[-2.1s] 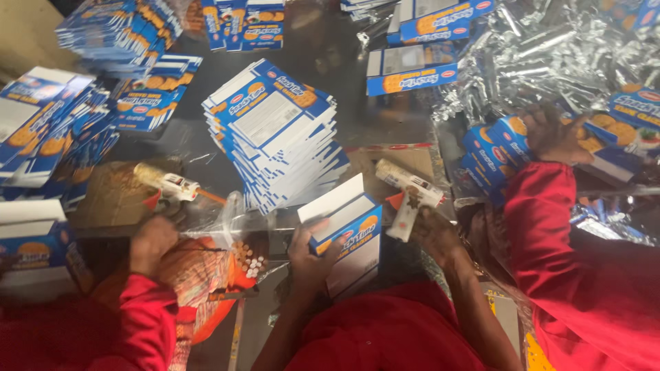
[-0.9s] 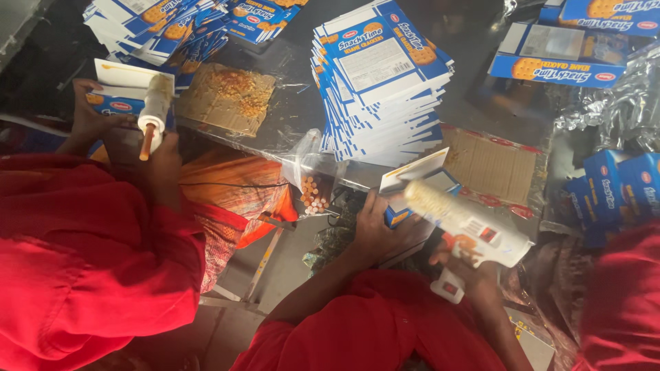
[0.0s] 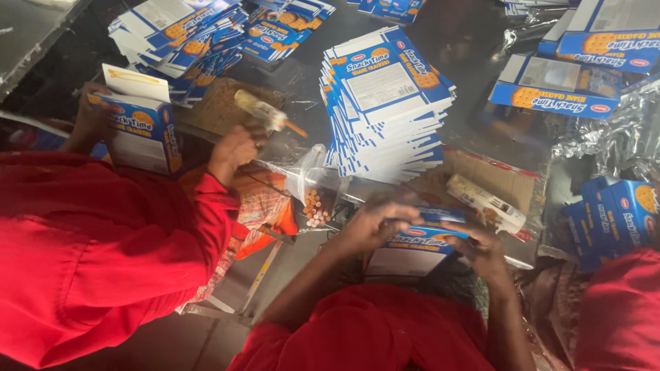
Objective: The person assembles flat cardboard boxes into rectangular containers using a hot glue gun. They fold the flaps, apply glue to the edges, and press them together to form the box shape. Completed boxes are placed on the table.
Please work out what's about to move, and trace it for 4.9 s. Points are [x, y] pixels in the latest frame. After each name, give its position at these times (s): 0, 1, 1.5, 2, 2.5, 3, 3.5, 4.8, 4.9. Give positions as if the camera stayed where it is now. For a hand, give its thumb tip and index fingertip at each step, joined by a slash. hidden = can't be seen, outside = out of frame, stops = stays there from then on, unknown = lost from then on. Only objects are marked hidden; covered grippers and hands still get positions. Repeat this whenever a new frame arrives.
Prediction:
blue cracker box: [387, 77] [406, 129] [427, 213] [439, 204] [421, 248] [417, 228] [403, 214] [411, 219] [405, 217]
left hand: [403, 225]/[412, 215] [378, 178]/[389, 162] [390, 231]/[389, 217] [409, 218]/[392, 196] [412, 230]/[414, 214] [411, 231]/[401, 207] [404, 218]/[384, 197] [406, 226]/[393, 208] [397, 223]/[385, 210]
right hand: [448, 241]/[446, 225] [478, 203]/[456, 200] [440, 222]/[463, 207] [437, 233]/[441, 215] [463, 232]/[457, 226] [500, 244]/[503, 237] [480, 234]/[472, 218] [474, 222]/[481, 211] [482, 224]/[496, 229]

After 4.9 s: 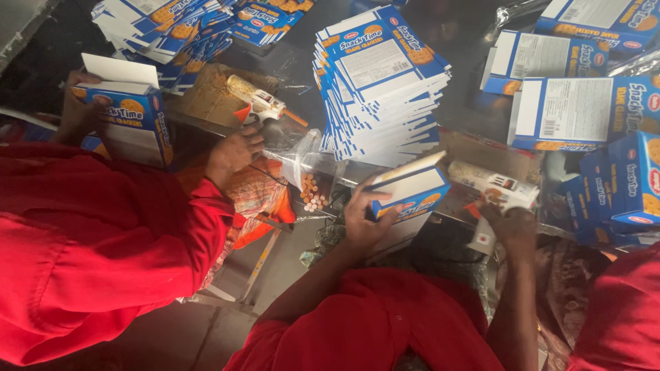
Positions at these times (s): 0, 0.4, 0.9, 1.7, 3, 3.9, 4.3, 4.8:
white hot glue gun: [495, 192] [491, 201] [491, 201] [491, 201] [484, 202] [482, 219] [476, 220] [496, 200]
blue cracker box: [407, 204] [411, 229] hidden hidden hidden hidden hidden hidden
blue cracker box: [381, 57] [381, 57] [387, 70] [432, 184] [401, 215] [408, 197] [407, 192] [404, 214]
left hand: [399, 210]/[386, 197] [400, 217]/[409, 201] [400, 111]/[404, 100] [412, 204]/[406, 189] [405, 215]/[392, 189] [410, 220]/[394, 193] [410, 220]/[394, 191] [396, 213]/[375, 196]
right hand: [483, 210]/[498, 215] [440, 224]/[438, 208] [550, 204]/[535, 190] [418, 218]/[435, 192] [472, 245]/[465, 221] [445, 236]/[453, 226] [453, 251]/[455, 241] [479, 224]/[495, 192]

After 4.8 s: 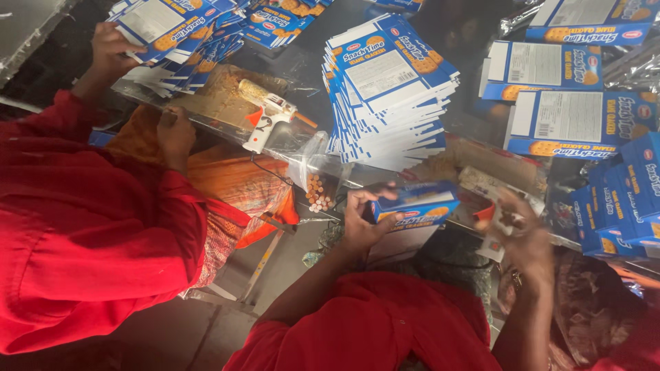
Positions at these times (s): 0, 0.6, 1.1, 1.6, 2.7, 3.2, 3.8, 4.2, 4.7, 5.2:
white hot glue gun: [499, 198] [499, 198] [499, 198] [499, 198] [499, 198] [499, 198] [499, 198] [496, 213] [477, 251] [491, 243]
blue cracker box: [389, 65] [399, 55] [388, 75] [404, 112] [456, 160] [429, 222] [435, 246] [417, 226] [422, 213] [416, 212]
stack of flat cracker boxes: [387, 97] [391, 88] [389, 98] [392, 112] [382, 110] stops
left hand: [401, 216]/[380, 199] [380, 25]/[372, 28] [400, 5]/[388, 31] [427, 29]/[409, 36] [407, 208]/[410, 195] [405, 207]/[362, 158] [427, 255]/[421, 227] [414, 228]/[400, 202] [421, 238]/[408, 215] [419, 242]/[401, 217]
right hand: [485, 231]/[503, 199] [569, 124]/[559, 121] [382, 197]/[383, 196] [392, 209]/[395, 203] [442, 208]/[495, 178] [449, 245]/[475, 214] [494, 247]/[501, 238] [507, 224]/[488, 210] [444, 278]/[449, 260] [454, 265]/[459, 253]

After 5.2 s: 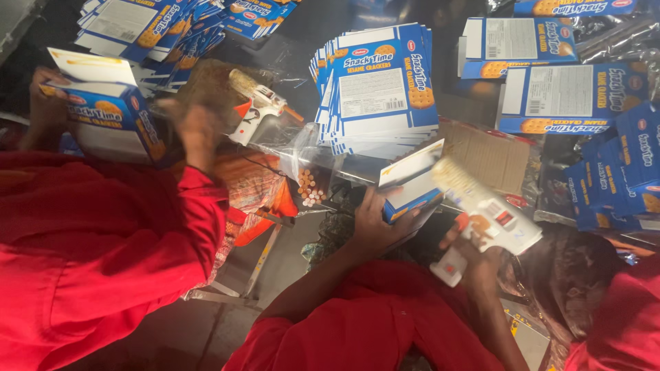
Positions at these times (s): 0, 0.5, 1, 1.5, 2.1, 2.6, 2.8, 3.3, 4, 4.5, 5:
white hot glue gun: [487, 213] [509, 196] [502, 182] [502, 182] [502, 182] [502, 182] [502, 182] [502, 182] [510, 175] [476, 170] [487, 168]
blue cracker box: [412, 189] [417, 196] [420, 207] hidden hidden hidden hidden hidden hidden hidden hidden
left hand: [418, 218]/[399, 195] [412, 211]/[397, 189] [405, 204]/[409, 190] [321, 162]/[318, 150] [296, 165]/[286, 163] [304, 170]/[294, 163] [301, 196]/[306, 185] [416, 199]/[418, 186] [483, 210]/[496, 193] [491, 206]/[514, 193] [503, 201]/[529, 182]
right hand: [453, 238]/[457, 226] [477, 208]/[489, 196] [447, 208]/[445, 186] [541, 189]/[541, 182] [469, 200]/[457, 190] [424, 226]/[419, 214] [423, 222]/[430, 200] [535, 235]/[529, 229] [549, 225]/[554, 214] [522, 224]/[523, 214] [525, 207]/[529, 192]

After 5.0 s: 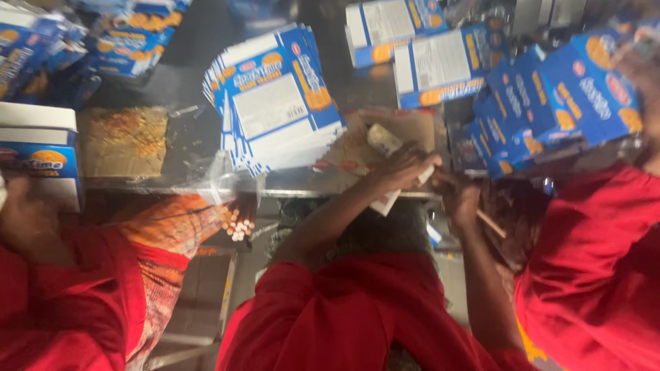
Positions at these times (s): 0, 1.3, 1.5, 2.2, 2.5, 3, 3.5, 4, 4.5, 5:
white hot glue gun: [397, 157] [398, 190] [382, 218] [382, 218] [382, 218] [378, 179] [398, 194] [371, 230] [380, 223] [410, 164]
blue cracker box: [276, 93] [254, 80] [340, 165] [335, 219] [348, 229] [321, 218] [321, 209] [330, 199] [329, 197] [331, 204]
long amber glue stick: [487, 221] [482, 216] [473, 213] [473, 213] [473, 213] [466, 207] [482, 230] [495, 258] [502, 254] [503, 175]
left hand: [421, 180]/[437, 158] [247, 136]/[234, 123] [318, 203]/[316, 185] [311, 222]/[303, 192] [331, 224]/[319, 202] [324, 214]/[303, 195] [329, 212]/[305, 191] [344, 222]/[319, 200] [341, 227]/[338, 221] [331, 218]/[315, 202]
right hand: [439, 183]/[438, 169] [406, 191]/[425, 165] [358, 199]/[395, 158] [372, 207]/[367, 191] [378, 209]/[377, 195] [405, 200]/[400, 195] [402, 219]/[397, 188] [367, 246]/[366, 234] [375, 243]/[375, 226] [405, 166]/[409, 165]

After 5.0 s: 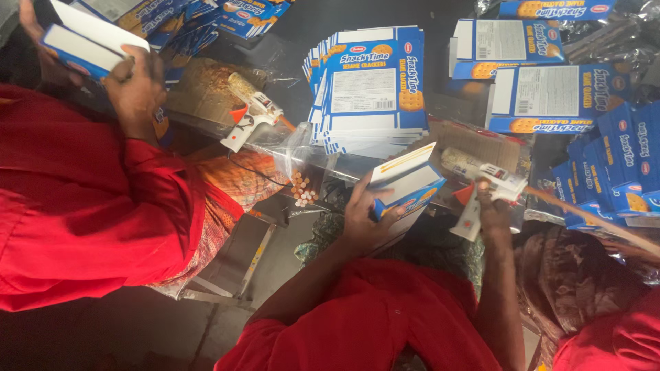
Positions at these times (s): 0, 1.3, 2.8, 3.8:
white hot glue gun: [487, 181] [485, 174] [485, 174] [470, 177]
blue cracker box: [373, 82] [365, 76] [425, 223] [394, 194]
long amber glue stick: [593, 218] [569, 225] [569, 225] [532, 245]
left hand: [398, 210]/[387, 191] [325, 95]/[315, 97] [419, 231]/[412, 202] [394, 199]/[375, 176]
right hand: [478, 184]/[481, 185] [488, 186]/[481, 174] [475, 215]/[479, 211] [484, 198]/[468, 186]

